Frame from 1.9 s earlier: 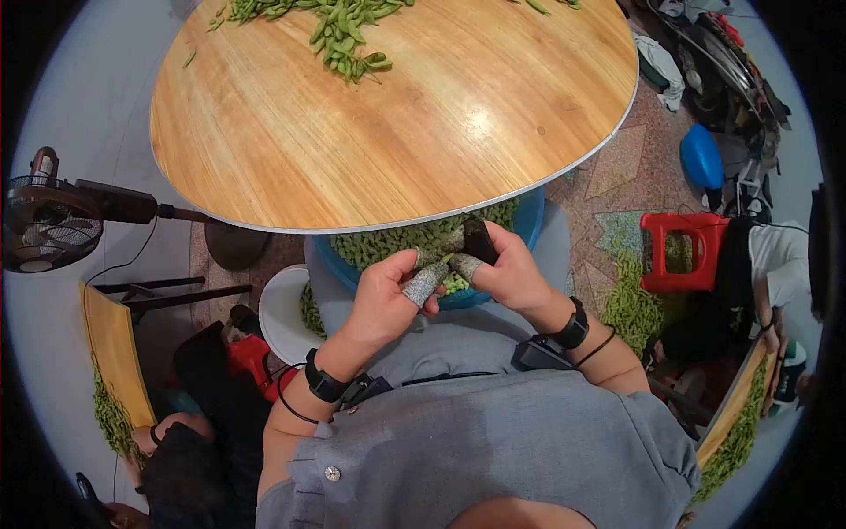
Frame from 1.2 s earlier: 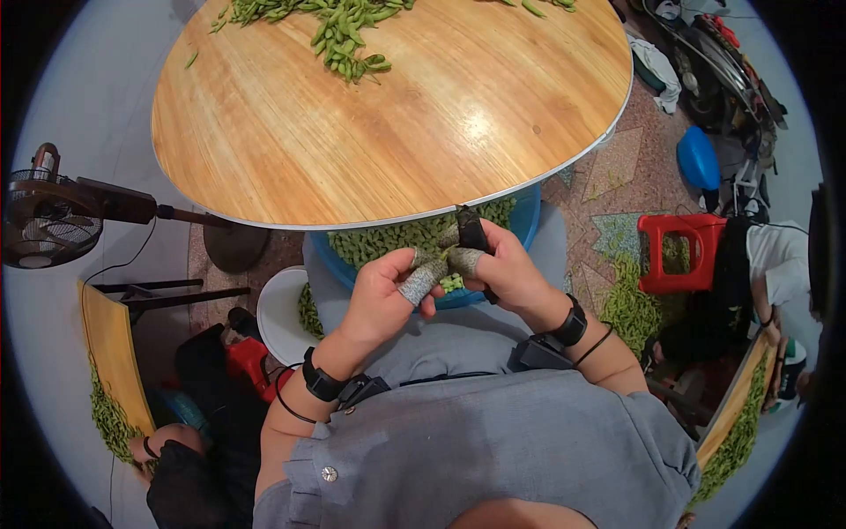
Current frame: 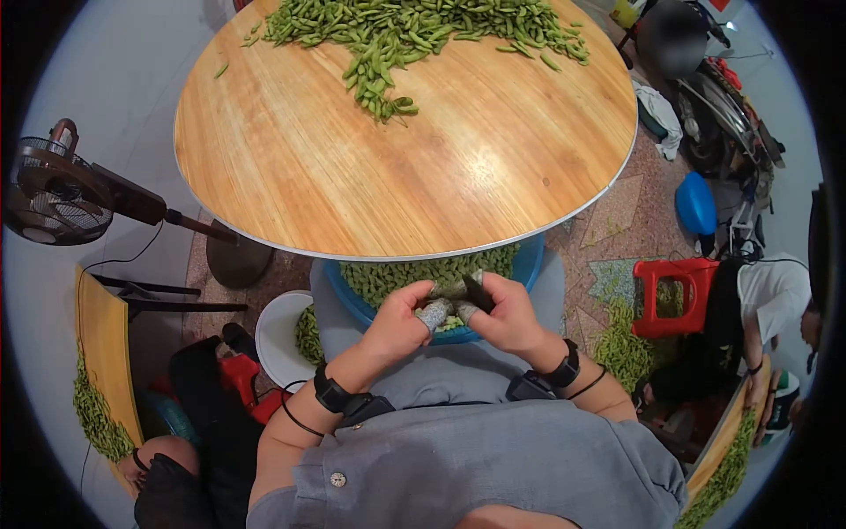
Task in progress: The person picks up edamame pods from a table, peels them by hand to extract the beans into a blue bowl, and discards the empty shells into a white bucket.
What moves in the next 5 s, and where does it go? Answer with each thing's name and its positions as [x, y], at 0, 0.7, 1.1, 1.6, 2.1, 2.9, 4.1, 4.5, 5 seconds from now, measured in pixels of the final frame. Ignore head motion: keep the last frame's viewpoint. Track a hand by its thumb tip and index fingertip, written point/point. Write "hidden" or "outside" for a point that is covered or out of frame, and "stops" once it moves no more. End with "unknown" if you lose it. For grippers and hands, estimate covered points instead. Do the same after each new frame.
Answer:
small black-wrapped knife: [478, 294] [496, 236] [437, 218] [456, 182] stops
green edamame pod: [449, 296] [444, 252] [336, 305] hidden hidden hidden hidden hidden hidden
left hand: [443, 312]/[453, 304] [426, 303]/[425, 280] [332, 311]/[336, 299] [302, 244]/[320, 211] [420, 333]/[486, 281] [484, 372]/[494, 318] [436, 375]/[459, 375] [472, 377]/[496, 359] [344, 142]/[313, 110]
right hand: [465, 308]/[460, 293] [470, 254]/[462, 234] [442, 233]/[437, 202] [378, 324]/[349, 273] [467, 385]/[448, 442] [466, 298]/[480, 288] [459, 376]/[462, 364] [456, 348]/[439, 326] [580, 68]/[592, 65]

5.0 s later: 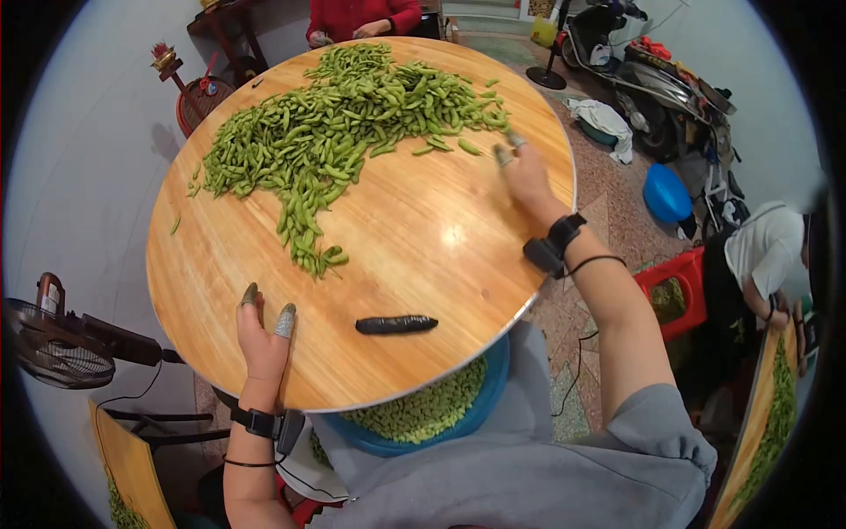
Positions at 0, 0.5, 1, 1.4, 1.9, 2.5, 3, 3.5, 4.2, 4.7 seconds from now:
heap of green edamame pods: [430, 108] [411, 115] [386, 147] [370, 187] [377, 181] [347, 237] [358, 235] [358, 235] [358, 235] [368, 226]
left hand: [290, 308]/[256, 284] [306, 307]/[274, 280] [302, 307]/[271, 283] [300, 306]/[270, 283] [303, 304]/[273, 280] [298, 304]/[270, 284] [301, 305]/[275, 281] [304, 304]/[278, 281] [312, 306]/[267, 271] [358, 252]/[306, 205]
right hand: [496, 149]/[510, 136] [445, 89]/[459, 83] [396, 142]/[391, 133] [428, 145]/[418, 133] [392, 132]/[405, 114] [341, 227]/[321, 192] [487, 112]/[498, 94] [462, 82]/[469, 71] [427, 108]/[430, 100] [367, 183]/[358, 169]

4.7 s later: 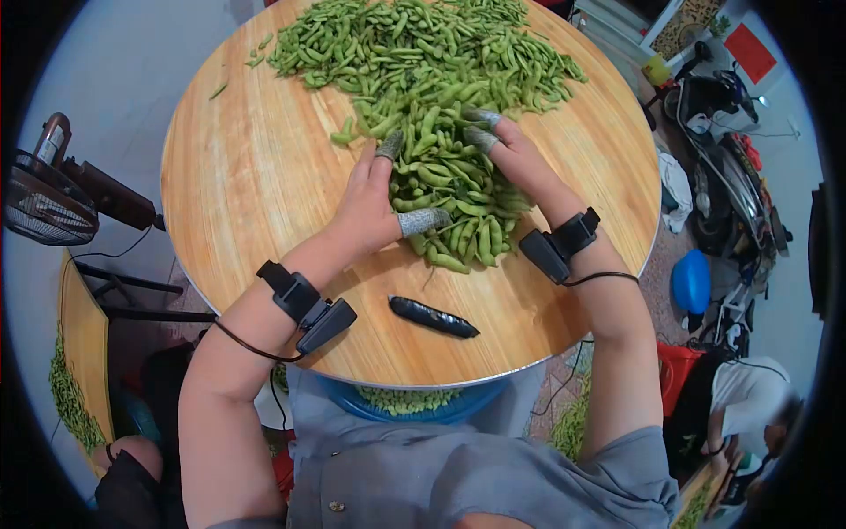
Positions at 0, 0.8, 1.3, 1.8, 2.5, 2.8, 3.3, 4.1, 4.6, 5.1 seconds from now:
small black-wrapped knife: [434, 317] [425, 315] [452, 321] [459, 334] [469, 381] [424, 397] [416, 419] [413, 419] [414, 412] [423, 394]
heap of green edamame pods: [449, 185] [439, 225] stops
green edamame pod: hidden hidden hidden [415, 370] [401, 394] [369, 381] [383, 418] [398, 425] [400, 419] [414, 416]
left hand: [438, 217]/[397, 133] [336, 280]/[336, 249] [341, 255]/[349, 240] [385, 387]/[396, 368] [370, 399]/[390, 381] [379, 400]/[396, 381] [374, 433]/[377, 440] [382, 438]/[383, 433] [397, 433]/[393, 432] [399, 429]/[404, 433]
right hand: [474, 140]/[467, 119] [446, 347]/[438, 334] [460, 356]/[458, 328] [444, 376]/[443, 352] [430, 412]/[430, 389] [406, 427]/[409, 404] [411, 449]/[395, 427] [414, 441]/[402, 420] [413, 436]/[401, 420] [405, 421]/[417, 401]

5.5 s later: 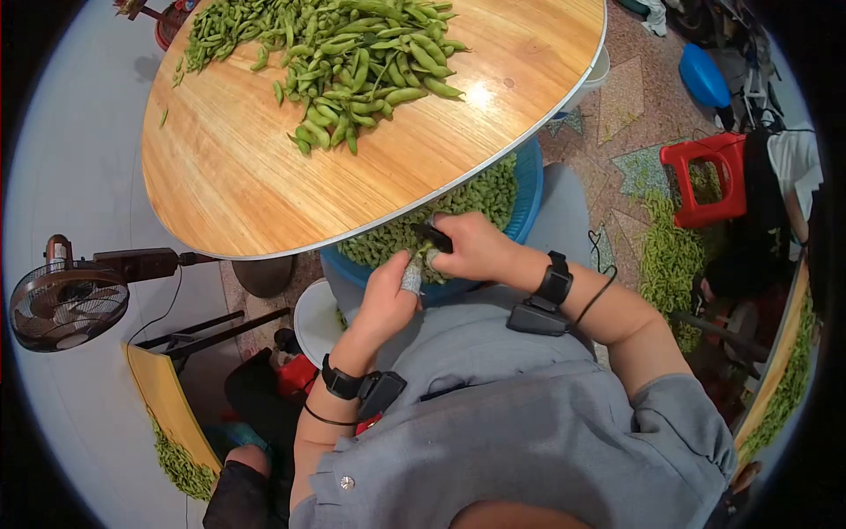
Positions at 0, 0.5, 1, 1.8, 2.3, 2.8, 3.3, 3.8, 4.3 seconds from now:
small black-wrapped knife: [435, 238] [447, 239] [445, 252] [434, 258] [441, 250] [541, 274] hidden [469, 179] [443, 188]
green edamame pod: [424, 254] [423, 262] [416, 276] [409, 274] [436, 287] [318, 323] hidden hidden hidden
left hand: [412, 278]/[417, 266] [408, 282]/[416, 281] [414, 285]/[403, 279] [397, 276]/[398, 278] [405, 275]/[410, 270] [311, 332]/[293, 335] [307, 161]/[295, 154] [311, 157]/[299, 162] [303, 145]/[288, 144]
right hand: [435, 255]/[440, 237] [436, 254]/[440, 251] [432, 276]/[429, 270] [418, 281]/[418, 272] [429, 275]/[437, 271] [509, 324]/[490, 297] unknown

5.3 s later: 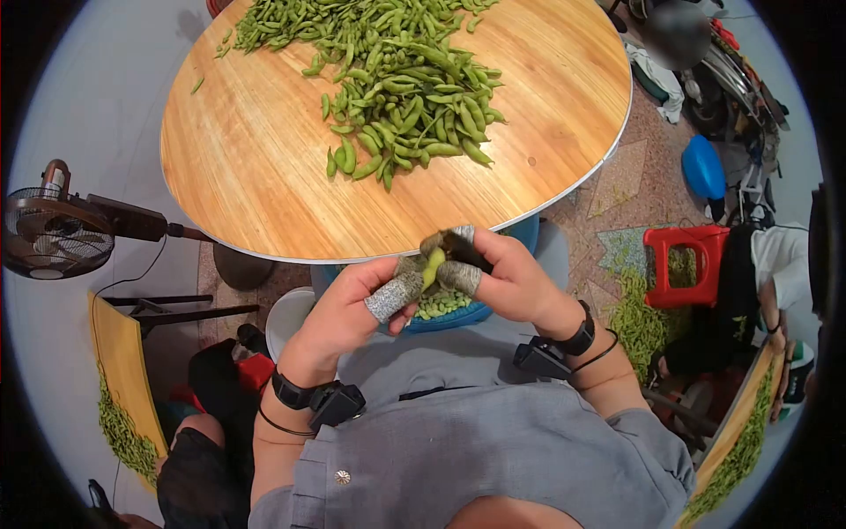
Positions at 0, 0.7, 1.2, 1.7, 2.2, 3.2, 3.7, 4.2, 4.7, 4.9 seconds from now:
small black-wrapped knife: [468, 254] [444, 286] [436, 293] [436, 293] [450, 276] [453, 285] [455, 287] [463, 273] [485, 271] [473, 279]
green edamame pod: [432, 266] [410, 267] [412, 287] [411, 285] [431, 293] [431, 282] [431, 289] [439, 277] [465, 268] [451, 274]
left hand: [418, 286]/[428, 287] [401, 289]/[413, 273] [408, 308]/[404, 290] [407, 304]/[395, 302] [420, 309]/[427, 316] [418, 313]/[424, 318] [430, 293]/[430, 310] [430, 286]/[435, 298] [420, 275]/[417, 249] [435, 289]/[445, 278]
right hand: [448, 273]/[431, 242] [446, 306]/[420, 284] [439, 312]/[407, 290] [435, 309]/[409, 286] [429, 290]/[432, 281] [431, 291]/[429, 289] [433, 295]/[436, 299] [441, 278]/[442, 281] [467, 273]/[463, 269] [454, 284]/[450, 278]

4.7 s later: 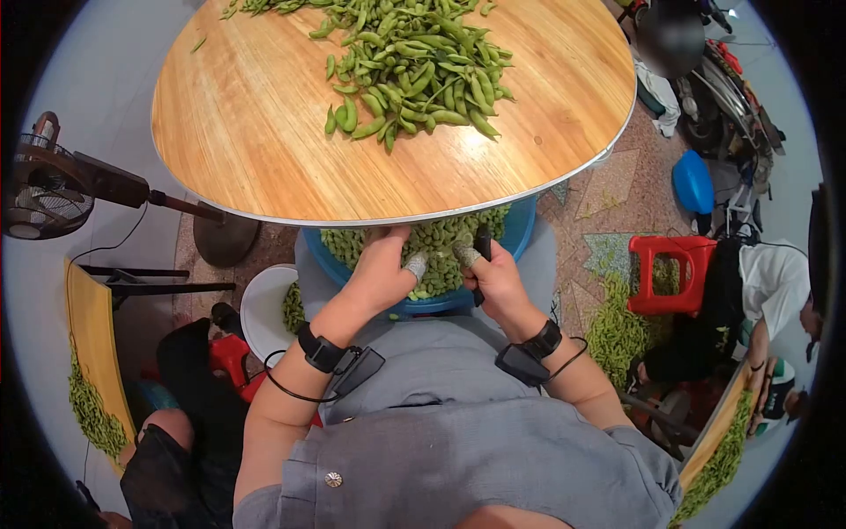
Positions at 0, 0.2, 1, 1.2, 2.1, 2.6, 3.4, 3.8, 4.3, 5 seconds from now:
small black-wrapped knife: [482, 249] [470, 255] [442, 122] [473, 148] [463, 235] [445, 244] [473, 248] [439, 266] [431, 262] [499, 156]
green edamame pod: [461, 245] [447, 249] [288, 279] hidden hidden hidden hidden hidden hidden hidden
green edamame pod: [449, 118] [449, 118] [442, 113] [465, 149] [435, 221] [421, 239] [427, 252] [427, 274] [418, 272] [279, 289]
left hand: [413, 248]/[412, 221] [429, 264]/[441, 253] [296, 294]/[292, 277] [379, 283]/[384, 261] [429, 246]/[435, 236] [411, 260]/[415, 263] [409, 277]/[420, 283] [406, 299]/[424, 299] [405, 279]/[413, 276] [279, 299]/[271, 277]
right hand: [463, 250]/[459, 245] [450, 260]/[445, 254] [450, 138]/[454, 121] [471, 160]/[479, 143] [472, 259]/[440, 237] [456, 255]/[422, 239] [450, 262]/[445, 237] [438, 291]/[448, 265] [427, 280]/[434, 254] [490, 166]/[497, 146]

